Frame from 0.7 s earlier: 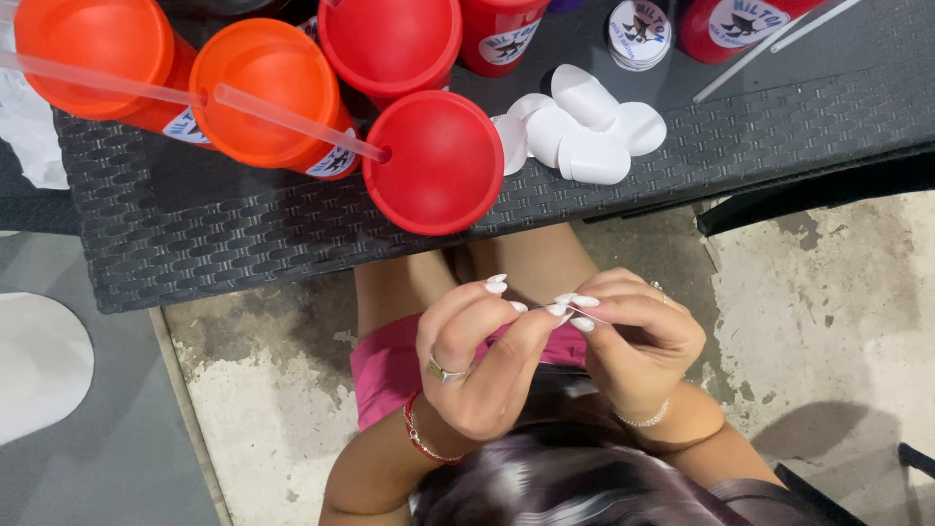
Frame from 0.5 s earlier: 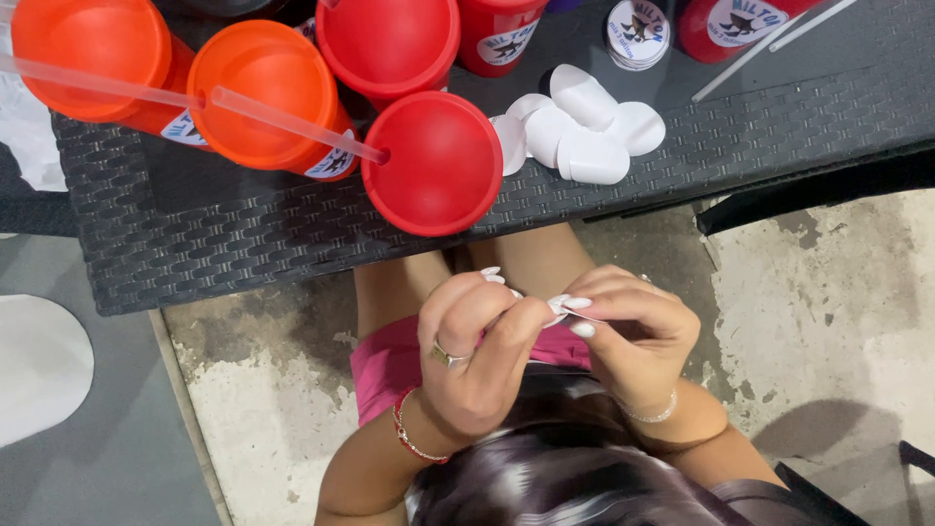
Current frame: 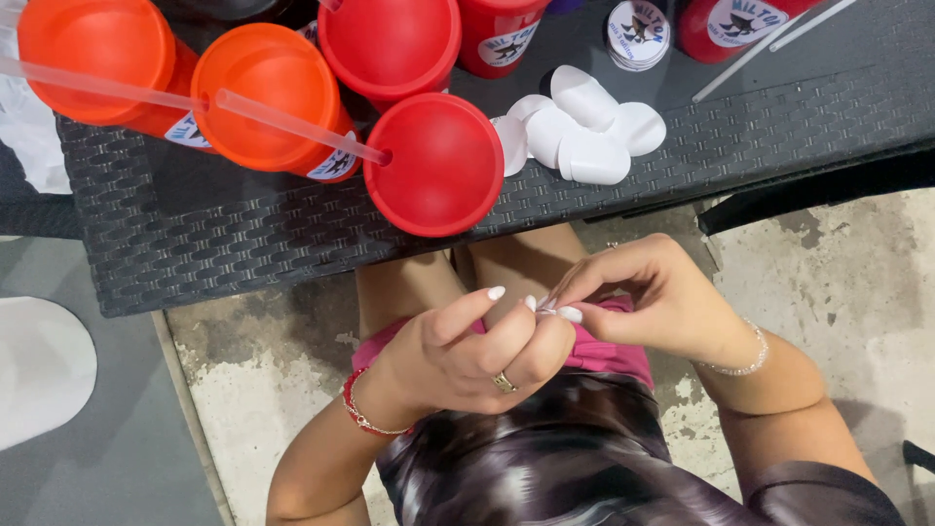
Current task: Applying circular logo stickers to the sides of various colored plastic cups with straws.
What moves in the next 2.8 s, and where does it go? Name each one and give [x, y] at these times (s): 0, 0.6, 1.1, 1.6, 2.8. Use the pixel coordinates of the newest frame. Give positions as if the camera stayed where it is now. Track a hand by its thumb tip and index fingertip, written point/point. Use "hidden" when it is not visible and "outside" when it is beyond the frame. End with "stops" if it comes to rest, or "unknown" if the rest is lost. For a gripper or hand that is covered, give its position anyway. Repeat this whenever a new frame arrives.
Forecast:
red lidded cup with straw: [434, 165] [434, 165] [434, 165] [429, 169] [433, 217]
round Milton logo sticker: [546, 310] [541, 324] [513, 290] [528, 279] [480, 267]
white sticker backing paper: [549, 311] [562, 214] [557, 133] stops
left hand: [556, 341]/[561, 319] [520, 357]/[508, 389] [475, 281]/[398, 283] [470, 230]/[355, 168] [454, 275]/[404, 176]
right hand: [564, 316]/[551, 313] [592, 197]/[588, 201] [529, 301]/[539, 289] [543, 278]/[550, 276] [483, 261]/[504, 271]

